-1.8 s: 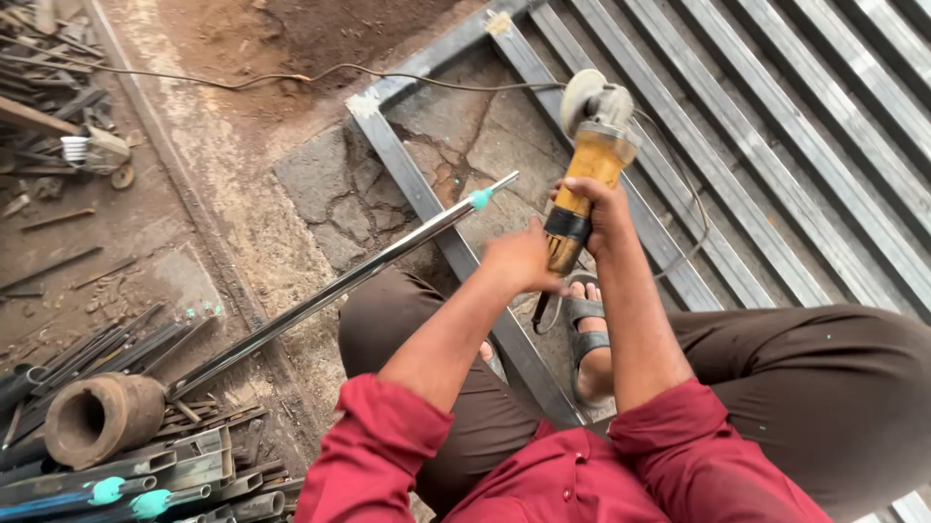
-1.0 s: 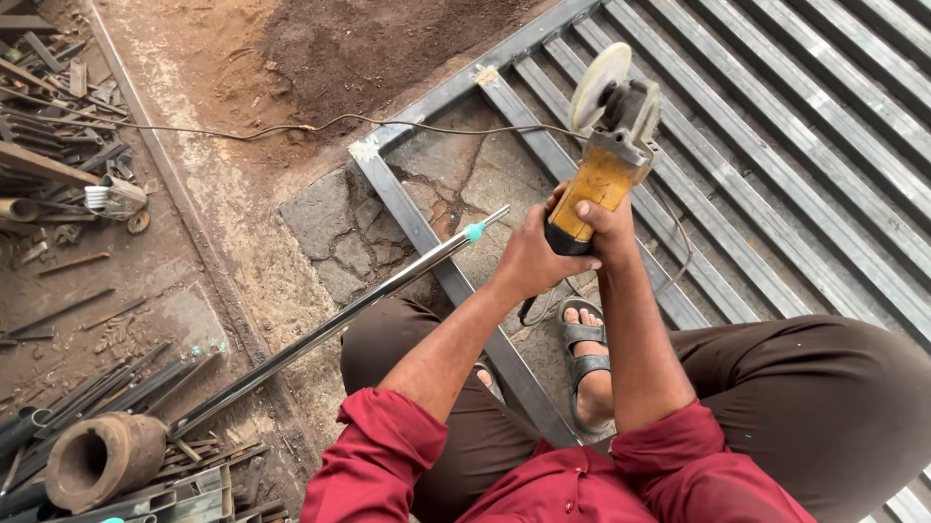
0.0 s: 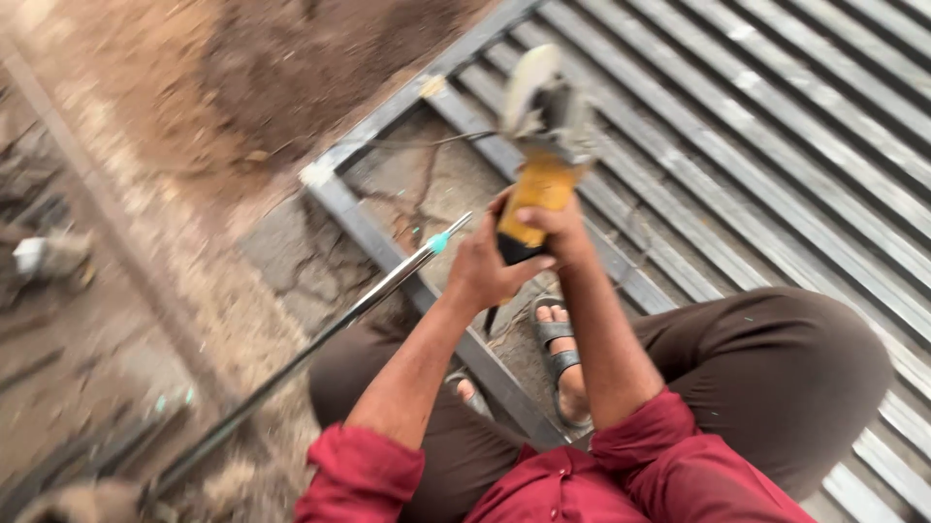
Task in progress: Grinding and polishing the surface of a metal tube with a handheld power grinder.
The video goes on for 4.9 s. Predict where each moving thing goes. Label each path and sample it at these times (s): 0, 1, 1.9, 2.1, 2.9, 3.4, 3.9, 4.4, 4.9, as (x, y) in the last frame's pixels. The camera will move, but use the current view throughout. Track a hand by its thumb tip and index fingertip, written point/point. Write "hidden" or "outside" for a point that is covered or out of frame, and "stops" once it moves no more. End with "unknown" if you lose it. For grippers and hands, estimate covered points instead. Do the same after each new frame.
yellow angle grinder: (544, 174) (532, 172) (601, 166) (616, 161) (656, 166) (640, 166) (622, 158) (617, 154) (614, 161)
left hand: (551, 265)/(509, 202) (547, 256)/(513, 212) (540, 249)/(518, 229) (558, 238)/(534, 214) (572, 250)/(536, 211) (563, 253)/(532, 212) (553, 236)/(523, 225) (544, 231)/(513, 218) (532, 231)/(514, 218)
right hand: (523, 214)/(518, 169) (532, 202)/(501, 187) (563, 193)/(566, 164) (579, 190)/(602, 136) (623, 175)/(646, 132) (600, 189)/(629, 139) (579, 175)/(610, 131) (577, 171)/(601, 131) (590, 171)/(597, 142)

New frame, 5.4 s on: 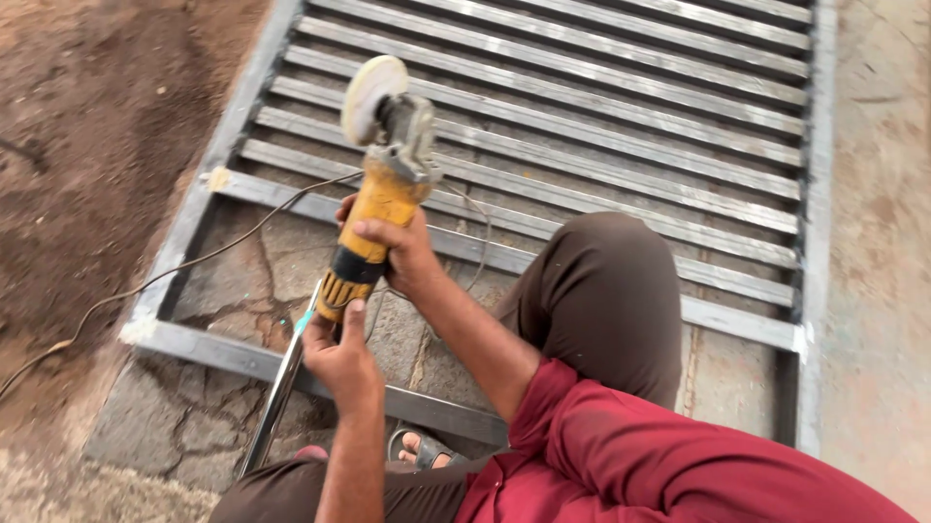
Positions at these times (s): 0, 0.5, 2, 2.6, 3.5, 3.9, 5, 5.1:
yellow angle grinder: (383, 198) (384, 195) (423, 185) (411, 179) (430, 173) stops
left hand: (356, 303)/(334, 301) (357, 302)/(338, 298) (399, 286)/(369, 280) (388, 286)/(368, 281) (405, 285)/(380, 281) (414, 285)/(389, 276) (407, 282)/(395, 271) (410, 283)/(398, 273)
right hand: (359, 226)/(352, 201) (360, 227)/(351, 202) (401, 201)/(398, 182) (391, 202)/(396, 172) (409, 198)/(401, 176) (404, 208)/(405, 160) stops

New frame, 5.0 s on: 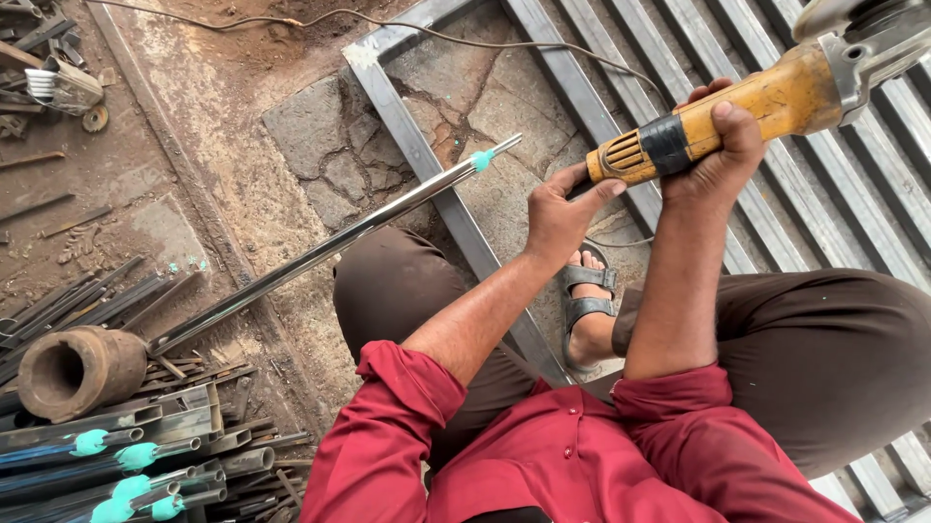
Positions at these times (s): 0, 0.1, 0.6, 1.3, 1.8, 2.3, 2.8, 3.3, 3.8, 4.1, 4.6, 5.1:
yellow angle grinder: (768, 105) (766, 108) (727, 119) (507, 198) (522, 202) (518, 191) (515, 186) (520, 188) (513, 192) (513, 192) (520, 203) (520, 188)
long shiny steel tube: (339, 241) (339, 241) (339, 241) (322, 277) (334, 260) (341, 260) (346, 261) stops
left hand: (619, 187)/(608, 167) (618, 190)/(605, 171) (602, 196)/(583, 185) (342, 281)/(331, 271) (360, 268)/(352, 261) (366, 266)/(356, 264) (369, 266)/(360, 261) (372, 268)/(359, 262) stops
right hand: (723, 110)/(744, 74) (718, 112)/(738, 81) (697, 118)/(692, 106) (494, 228)/(514, 195) (506, 224)/(528, 196) (505, 215)/(528, 186) (502, 211)/(526, 176) (508, 212)/(531, 182) (505, 214)/(525, 183) (505, 216)/(526, 179) (510, 225)/(534, 192) (508, 211)/(533, 180)

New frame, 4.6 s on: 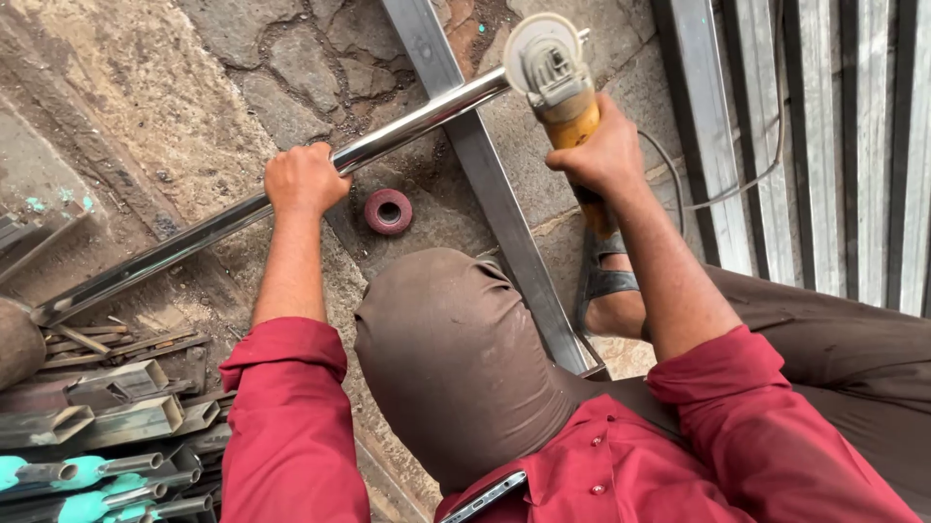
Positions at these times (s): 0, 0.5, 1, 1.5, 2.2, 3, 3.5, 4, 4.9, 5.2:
yellow angle grinder: (570, 121) (576, 100) (574, 85) (580, 97) (564, 101) (576, 106) (567, 91) (565, 106) (565, 90) (558, 87)
left hand: (348, 176)/(324, 163) (348, 175)/(322, 166) (342, 172)/(323, 167) (332, 158)/(323, 167) (325, 158)/(322, 167) (346, 177)/(321, 165) stops
right hand: (555, 154)/(588, 105) (557, 137)/(592, 87) (561, 129)/(594, 75) (570, 136)/(600, 83) (553, 143)/(582, 80) (560, 143)/(590, 94) (552, 134)/(582, 80) (553, 147)/(583, 92) (544, 130)/(579, 78) (541, 125)/(574, 74)

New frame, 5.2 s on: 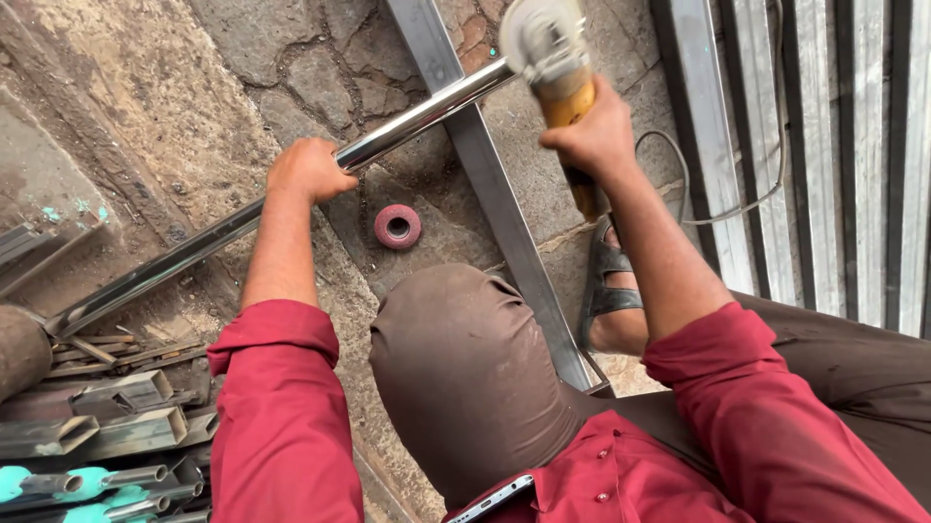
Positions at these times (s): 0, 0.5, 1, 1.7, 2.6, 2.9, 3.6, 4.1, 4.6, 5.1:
yellow angle grinder: (563, 99) (562, 95) (573, 87) (571, 93) (584, 113) (577, 116) (555, 38) (555, 38) (626, 106) (591, 113)
long shiny steel tube: (317, 176) (321, 176) (324, 174) (319, 176) (316, 172) (314, 172) (311, 170) (309, 165) (323, 179) (336, 184)
left hand: (352, 185)/(340, 165) (352, 180)/(336, 165) (354, 179)/(336, 161) (353, 177)/(325, 165) (344, 175)/(323, 161) (344, 176)/(326, 161) (340, 165)/(317, 154) (343, 166)/(317, 153) (352, 176)/(332, 160) (356, 184)/(344, 172)
right hand: (546, 135)/(579, 86) (543, 135)/(574, 84) (552, 124)/(588, 80) (558, 130)/(589, 80) (568, 150)/(602, 98) (556, 151)/(593, 103) (560, 89)/(589, 27) (553, 92)/(586, 28) (600, 142)/(638, 101) (568, 151)/(603, 101)

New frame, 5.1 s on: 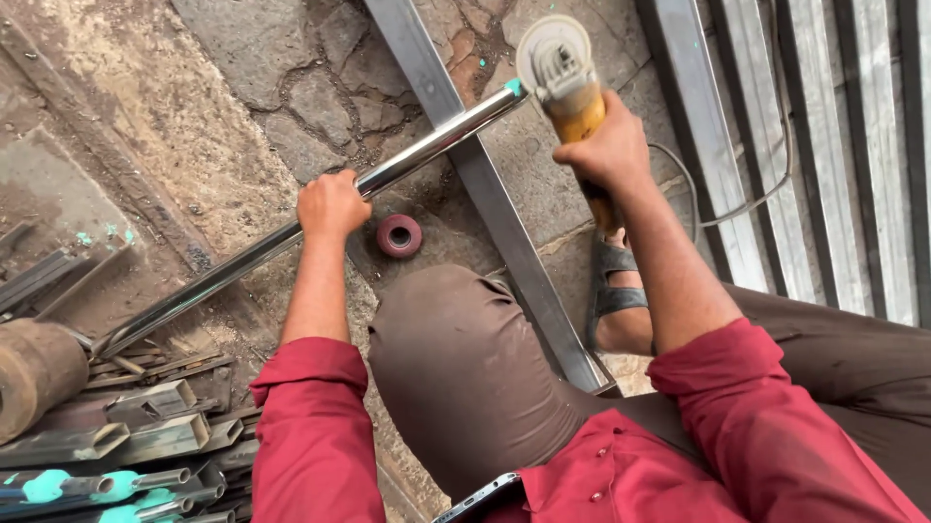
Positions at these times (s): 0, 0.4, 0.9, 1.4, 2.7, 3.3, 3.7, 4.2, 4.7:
yellow angle grinder: (576, 116) (572, 119) (562, 117) (555, 139) (552, 123) (569, 117) (572, 122) (560, 102) (555, 106)
left hand: (361, 198)/(351, 188) (362, 202)/(351, 189) (363, 201)/(352, 188) (364, 200)/(354, 182) (367, 206)/(356, 197) (369, 202)/(353, 190) (360, 197)/(349, 189) (354, 185)/(349, 192) (343, 183)/(346, 191)

